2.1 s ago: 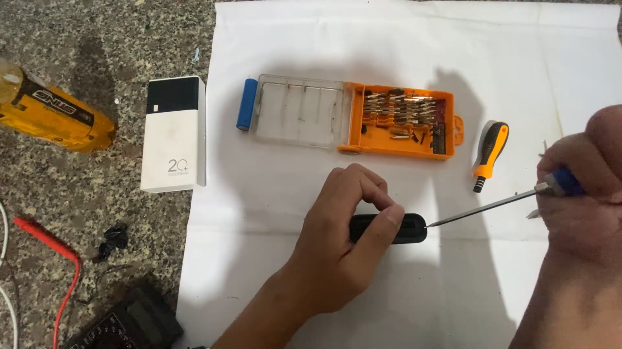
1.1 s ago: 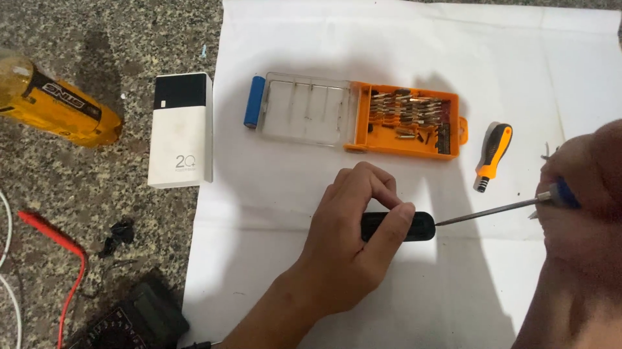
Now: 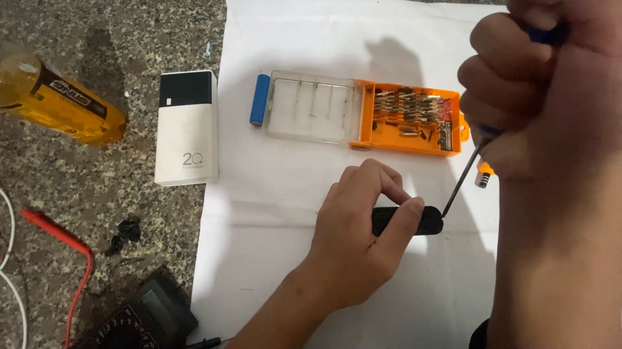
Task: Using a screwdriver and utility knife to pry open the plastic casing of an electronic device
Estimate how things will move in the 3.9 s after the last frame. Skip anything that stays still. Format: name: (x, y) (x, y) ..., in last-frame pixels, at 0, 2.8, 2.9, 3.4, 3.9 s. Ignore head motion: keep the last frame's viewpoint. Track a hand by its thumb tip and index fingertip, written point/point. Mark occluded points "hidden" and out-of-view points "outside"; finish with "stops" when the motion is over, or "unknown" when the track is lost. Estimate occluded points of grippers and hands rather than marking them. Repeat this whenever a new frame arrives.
blue-handled screwdriver: (484, 140) (563, 226) (554, 221) (534, 290) (505, 318)
left hand: (415, 204)/(403, 203) (413, 196)/(406, 204) (404, 189)/(405, 206) (378, 178)/(414, 206) (376, 174)/(415, 196)
right hand: outside/(551, 33) outside outside (568, 270)/outside (553, 274)/(575, 276)

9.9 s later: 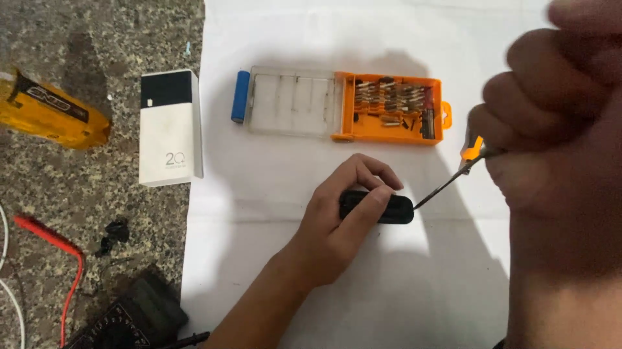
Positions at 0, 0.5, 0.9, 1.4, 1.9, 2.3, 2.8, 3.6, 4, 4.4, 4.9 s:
black plastic power bank: (381, 208) (382, 209) (382, 208) (380, 207) (336, 191) (313, 190) (301, 185) (305, 187) (310, 189) stops
blue-handled screwdriver: (488, 152) (459, 128) (525, 220) (497, 205) (449, 195) (362, 210) (370, 207) (368, 206) stops
left hand: (381, 190)/(384, 198) (384, 192)/(388, 199) (382, 189)/(384, 203) (382, 190)/(385, 201) (335, 164)/(330, 182) (315, 150)/(323, 174) (284, 140)/(296, 169) (290, 143)/(304, 172) (299, 148)/(311, 175) (293, 146)/(309, 172) (298, 144)/(302, 172)
right hand: (561, 20)/(594, 80) (473, 4)/(534, 41) outside (602, 170)/(591, 214) (468, 178)/(484, 156) (370, 215)/(360, 231) (373, 209)/(380, 240) (370, 206)/(398, 238) (365, 201)/(402, 237) (364, 200)/(406, 232) (366, 205)/(380, 239)

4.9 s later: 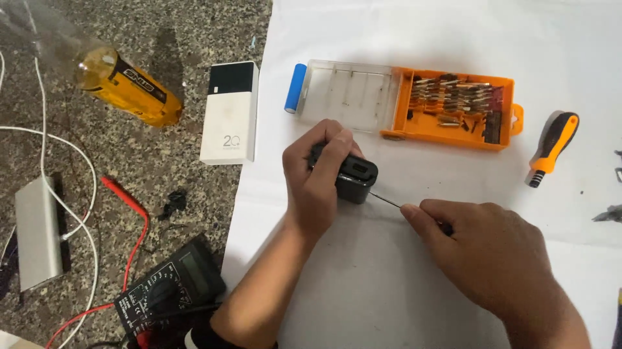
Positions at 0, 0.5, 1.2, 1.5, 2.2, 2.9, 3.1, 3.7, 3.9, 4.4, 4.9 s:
black plastic power bank: (352, 177) (357, 180) (351, 190) (361, 198) (368, 202) (367, 198) (359, 192) (359, 190) (355, 185) (348, 191) (346, 187)
blue-handled screwdriver: (406, 210) (440, 201) (388, 225) stops
yellow and black utility knife: outside outside outside (425, 325) (418, 302) (409, 273) (406, 279) (390, 266) (379, 260) (393, 235) (381, 228)
left hand: (344, 135)/(346, 163) (344, 133)/(348, 148) (336, 111)/(352, 148) (347, 113)/(372, 153) (353, 115)/(379, 158) (344, 114)/(376, 155) (327, 112)/(365, 156) (321, 109)/(364, 144) (315, 110)/(355, 140) (341, 107)/(369, 147) (331, 100)/(358, 150)
right hand: (409, 207)/(421, 245) (424, 201)/(419, 184) outside outside/(424, 275) (419, 338)/(448, 279) (407, 300)/(442, 253) (405, 303)/(437, 262) (396, 289)/(418, 257) (390, 280)/(411, 249) (407, 271)/(429, 214) (397, 264)/(417, 203)

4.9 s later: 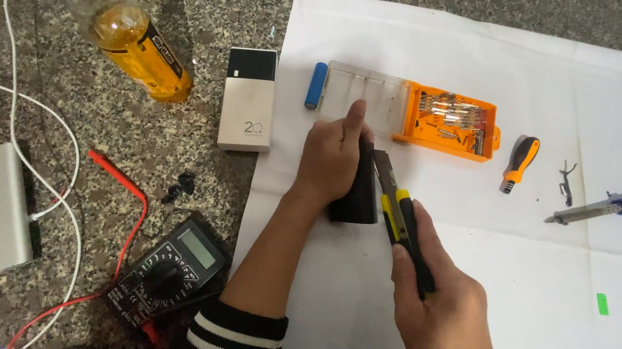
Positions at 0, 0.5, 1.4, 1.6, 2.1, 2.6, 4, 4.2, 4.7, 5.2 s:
black plastic power bank: (360, 185) (360, 185) (358, 182) (357, 183) (359, 184) (357, 184) (382, 200) stops
yellow and black utility knife: (402, 223) (401, 229) (398, 249) (393, 237) (396, 230) (394, 244) (412, 308) (410, 304) (406, 301) (402, 298)
left hand: (360, 103)/(370, 152) (361, 104)/(374, 151) (359, 106)/(372, 146) (360, 106)/(370, 149) (360, 109)/(370, 150) (354, 106)/(365, 152) (396, 113)/(401, 169) (392, 114)/(403, 166) stops
right hand: (401, 256)/(419, 204) (399, 262)/(416, 211) (396, 280)/(414, 230) (388, 267)/(411, 219) (391, 261)/(412, 213) (393, 278)/(410, 230) (411, 337)/(430, 291) (407, 335)/(425, 287) (409, 329)/(421, 283) (400, 330)/(420, 282)

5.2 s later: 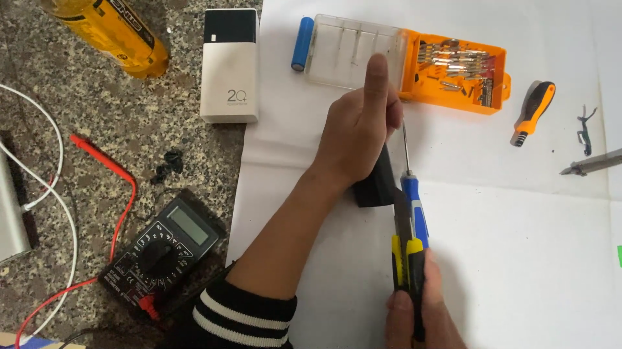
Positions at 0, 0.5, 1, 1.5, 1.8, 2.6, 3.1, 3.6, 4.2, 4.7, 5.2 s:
yellow and black utility knife: (408, 267) (401, 261) (400, 258) (398, 258) (397, 255) (402, 256) (400, 257) (401, 258) (406, 258) stops
left hand: (381, 70)/(400, 131) (376, 70)/(388, 135) (376, 70)/(391, 135) (375, 67)/(385, 135) (373, 69)/(388, 135) (372, 73)/(388, 135) (372, 71)/(389, 133) (372, 72)/(389, 135) (372, 75)/(388, 138) (371, 72)/(386, 137) (370, 76)/(388, 132)
right hand: (407, 298)/(427, 249) (397, 290)/(422, 250) (394, 291)/(427, 244) (400, 278)/(426, 232) (388, 274)/(412, 244) (387, 285)/(407, 273) (386, 284)/(402, 272) (387, 283)/(403, 270) (391, 291)/(419, 277) (396, 292)/(415, 278) (394, 292)/(408, 278)

